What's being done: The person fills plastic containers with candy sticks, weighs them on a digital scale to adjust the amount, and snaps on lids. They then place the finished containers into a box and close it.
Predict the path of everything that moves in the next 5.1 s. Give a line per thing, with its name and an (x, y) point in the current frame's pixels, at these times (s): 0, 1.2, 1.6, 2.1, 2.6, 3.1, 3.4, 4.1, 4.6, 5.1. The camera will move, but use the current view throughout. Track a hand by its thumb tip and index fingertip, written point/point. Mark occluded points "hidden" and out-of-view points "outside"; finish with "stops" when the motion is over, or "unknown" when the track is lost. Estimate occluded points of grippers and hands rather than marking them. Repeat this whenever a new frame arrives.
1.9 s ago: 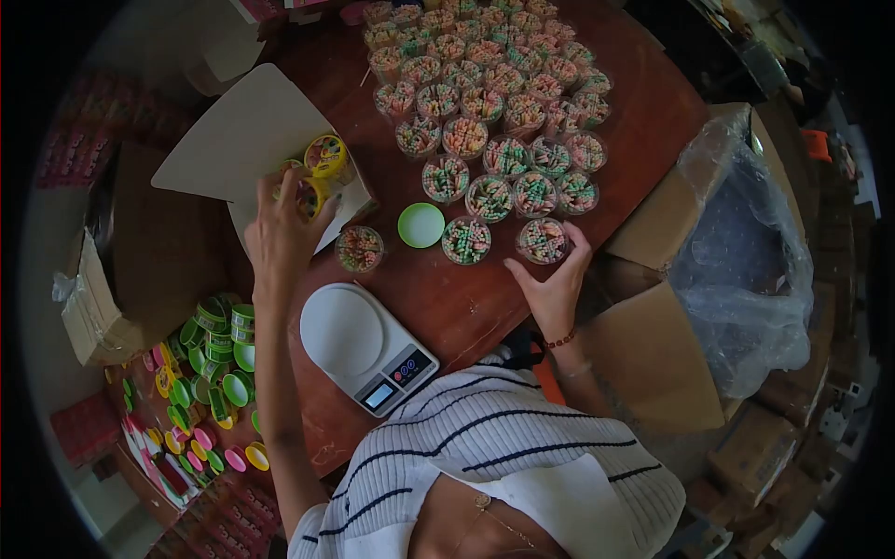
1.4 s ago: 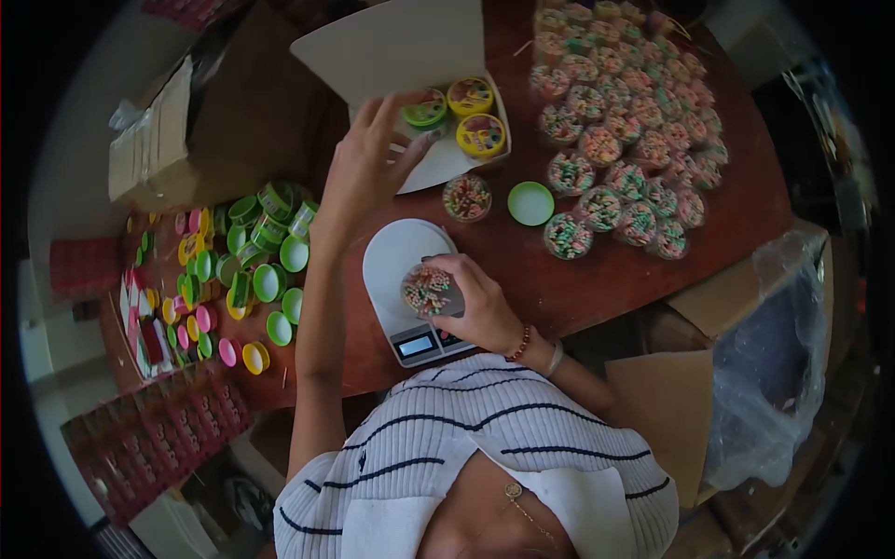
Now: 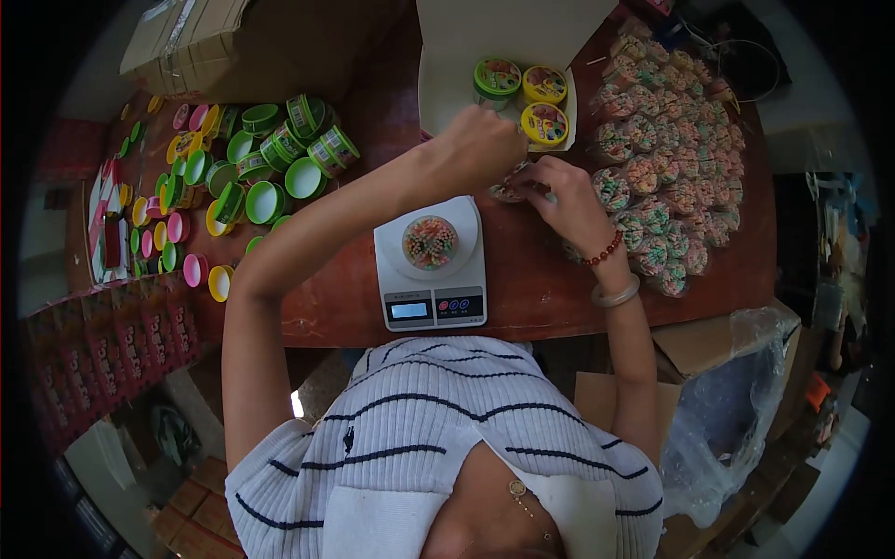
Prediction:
partly filled clear container of candy sticks: (512, 183) (527, 181) (520, 185) (514, 180) (524, 182) (512, 190) (518, 196) (506, 211) (496, 235) (533, 213)
small bunch of candy sticks: hidden hidden hidden (524, 168) (423, 226) (413, 227) (425, 226) hidden hidden hidden
left hand: (500, 166)/(499, 162) (501, 175)/(499, 168) (496, 170)/(492, 166) (525, 169)/(521, 159) (405, 224)/(405, 207) (399, 228)/(397, 211) (416, 232)/(414, 217) (471, 229)/(481, 203) (458, 253)/(462, 242) (413, 253)/(414, 242)
right hand: (523, 190)/(519, 179) (535, 195)/(536, 181) (530, 191)/(534, 178) (522, 181)/(525, 175) (553, 193)/(567, 169) (499, 208)/(530, 166) (502, 216)/(539, 174) (506, 236)/(518, 177) (497, 261)/(502, 201) (528, 238)/(548, 183)

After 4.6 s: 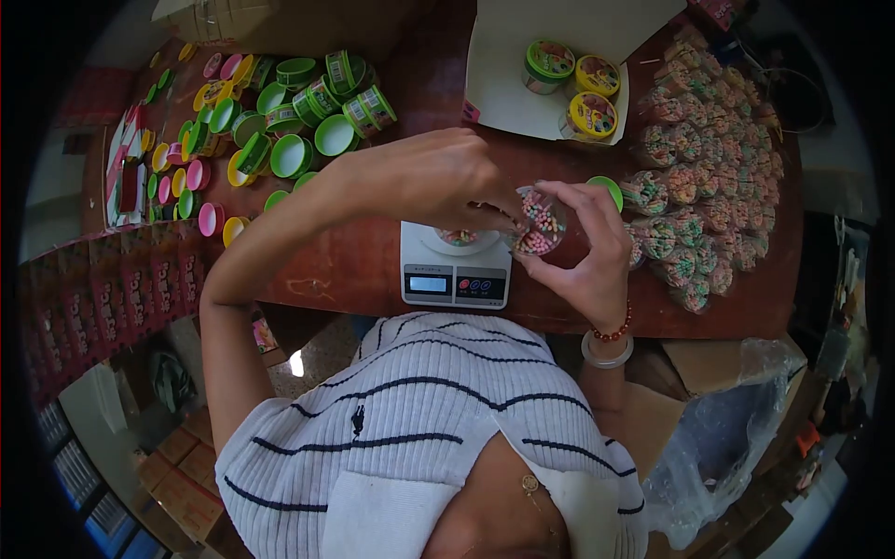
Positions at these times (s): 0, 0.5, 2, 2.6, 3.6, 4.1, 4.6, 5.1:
clear container of candy sticks: (457, 233) (457, 233) (457, 233) (457, 233) (459, 222) (483, 227) (529, 230) (539, 232)
green lid: (604, 194) (604, 194) (604, 194) (598, 198) (350, 270) (457, 212) (506, 213) (527, 223)
partly filled clear container of candy sticks: (536, 221) (574, 204) (541, 195) stops
left hand: (494, 233)/(498, 222) (446, 226)/(448, 215) (410, 149)/(413, 117) (501, 127)/(510, 107) (365, 283)/(339, 233) (448, 210)/(452, 178) (530, 229)/(516, 170) (563, 249)/(563, 185)
right hand: (531, 247)/(547, 186) (565, 228)/(593, 175) (528, 212)/(562, 172) (596, 217)/(603, 177) (443, 247)/(459, 187) (464, 255)/(487, 206) (603, 217)/(547, 202) (582, 218)/(555, 193)

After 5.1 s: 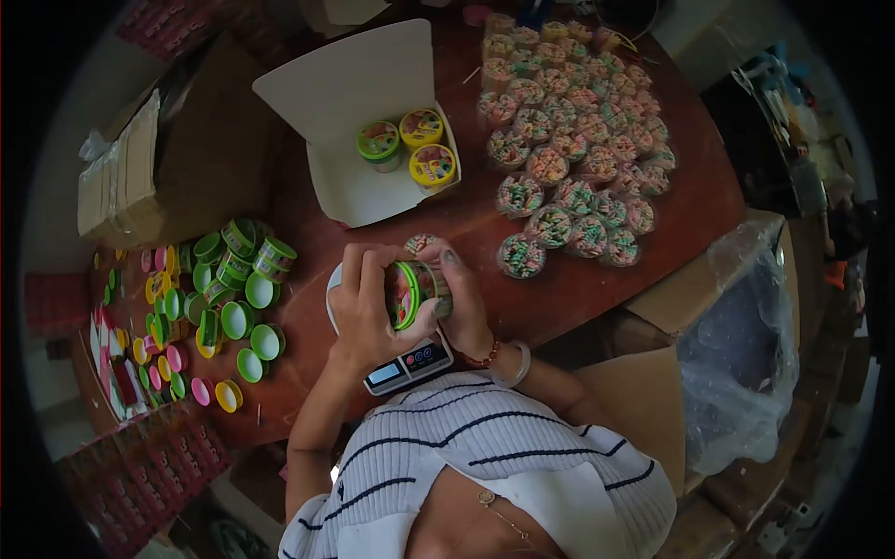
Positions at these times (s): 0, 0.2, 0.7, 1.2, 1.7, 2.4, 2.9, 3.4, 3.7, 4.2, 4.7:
clear container of candy sticks: (427, 293) (437, 295) (392, 188) stops
green lid: (406, 295) (414, 292) (388, 180) stops
partly filled clear container of candy sticks: (422, 249) (422, 249) (422, 249) (422, 249) (422, 249) (422, 255) (477, 218) (473, 223) (461, 242) (471, 256) (453, 269)
clear container of candy sticks: (522, 256) (522, 256) (507, 266) (346, 324) stops
pink candy stick: hidden hidden hidden hidden hidden hidden hidden hidden hidden (477, 247) (349, 287)
left hand: (436, 302)/(403, 256) (438, 303)/(415, 250) (401, 191)/(370, 168) (253, 292)/(238, 275) (188, 334)/(171, 337) (251, 313)/(223, 282) (467, 256)/(448, 195) (463, 243)/(461, 201) (449, 256)/(445, 220) (456, 268)/(452, 233) (336, 290)/(336, 280)
right hand: (446, 265)/(420, 257) (442, 268)/(426, 272) (483, 282)/(532, 251) (367, 339)/(372, 279) (503, 260)/(513, 238) (409, 275)/(412, 218) (495, 196)/(449, 183) (474, 217)/(464, 183) (464, 228)/(465, 186) (496, 233)/(491, 196) (431, 280)/(440, 214)

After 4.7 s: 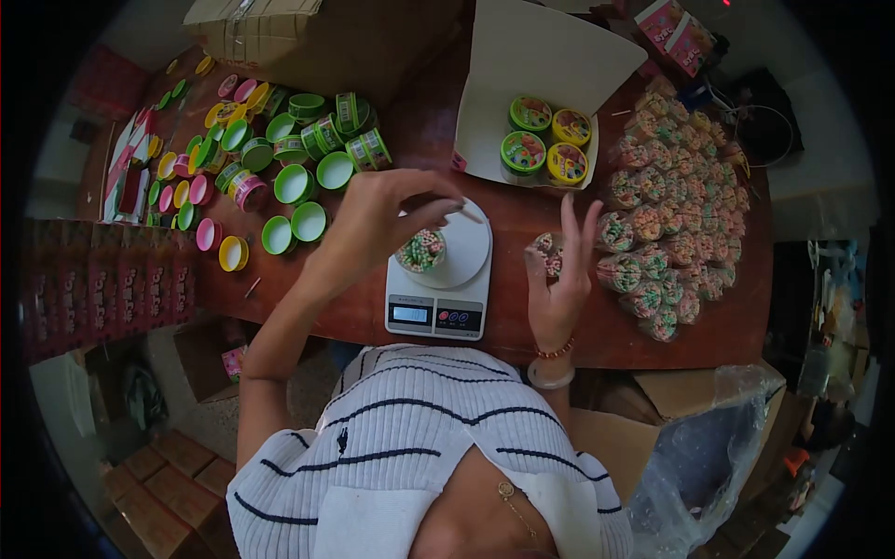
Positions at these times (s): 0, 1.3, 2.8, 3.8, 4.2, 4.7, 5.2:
partly filled clear container of candy sticks: (547, 257) (534, 255) (577, 263) (586, 270) (557, 270) stops
clear container of candy sticks: (421, 250) (421, 250) (421, 250) (421, 250) (421, 250) (444, 231) (457, 235)
pink candy stick: (468, 214) (427, 245) hidden hidden hidden hidden hidden
small bunch of pink candy sticks: hidden hidden hidden (588, 263) (391, 221) (391, 220) (446, 214)
left hand: (457, 209)/(459, 201) (403, 266)/(428, 248) (566, 288)/(578, 237) (575, 277)/(579, 267) (378, 238)/(397, 201) (371, 231)/(384, 207) (432, 231)/(437, 213)
right hand: (533, 254)/(574, 206) (515, 262)/(558, 219) (609, 251)/(613, 214) (610, 251)/(619, 217) (416, 286)/(466, 200) (415, 245)/(451, 199) (432, 244)/(466, 200)

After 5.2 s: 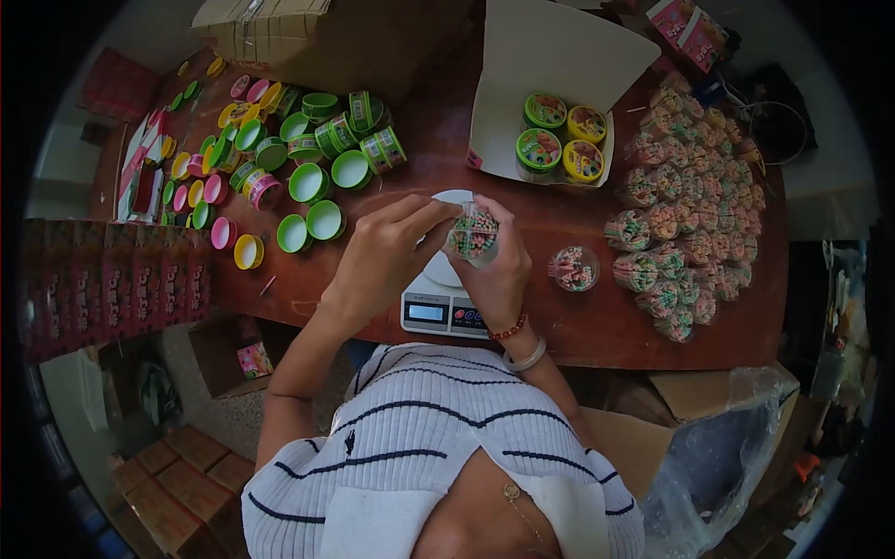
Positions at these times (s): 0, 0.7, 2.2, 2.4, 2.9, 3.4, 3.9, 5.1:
clear container of candy sticks: (473, 233) (469, 237) (469, 235) (469, 235) (469, 235) (469, 235) (498, 241) (496, 232)
green lid: hidden hidden hidden hidden (240, 288) (285, 322) (316, 259) (302, 255)
left hand: (447, 229)/(452, 211) (456, 219)/(446, 212) (380, 206)/(364, 174) (297, 192)/(269, 174) (257, 292)/(226, 263) (291, 320)/(286, 290) (326, 274)/(296, 237) (266, 178)/(232, 186)
right hand: (448, 243)/(482, 198) (449, 249)/(481, 205) (450, 281)/(515, 204) (480, 269)/(545, 204) (548, 250)/(591, 212) (474, 263)/(511, 195) (465, 260)/(505, 209) (474, 259)/(517, 209)

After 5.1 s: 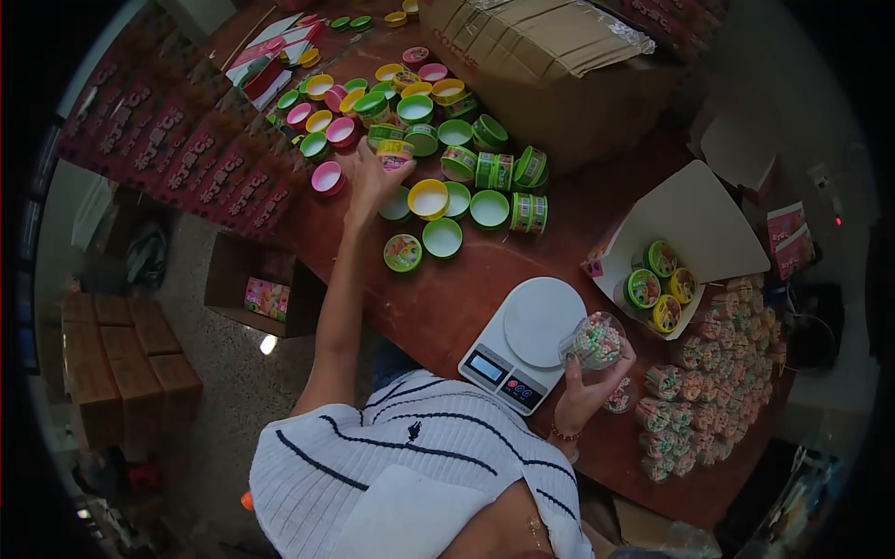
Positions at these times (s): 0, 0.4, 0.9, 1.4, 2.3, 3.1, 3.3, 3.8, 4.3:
clear container of candy sticks: (593, 342) (586, 334) (558, 328) (566, 349) (602, 327) (632, 236) stops
pink lid: (393, 162) (391, 149) (558, 299) (574, 341) (626, 319) (638, 229) stops
yellow lid: (396, 148) (408, 148) (400, 170) stops
clear container of candy sticks: (657, 465) (657, 465) (657, 465) (657, 465) (657, 465) (657, 465) (657, 465) (640, 475) (556, 343)
left hand: (407, 161)/(366, 143) (408, 160)/(385, 129) (573, 312)/(588, 268) (593, 364)/(603, 325) (638, 334)/(652, 301) (624, 252)/(649, 229) (574, 219)/(593, 198) (604, 408)/(651, 394) (503, 212)/(498, 181)
right hand: (569, 355)/(617, 334) (562, 350)/(612, 327) (543, 342)/(593, 311) (609, 358)/(597, 325) (633, 366)/(643, 346) (644, 460)/(679, 477) (643, 444)/(680, 445) (634, 462)/(663, 476) (531, 352)/(579, 328)

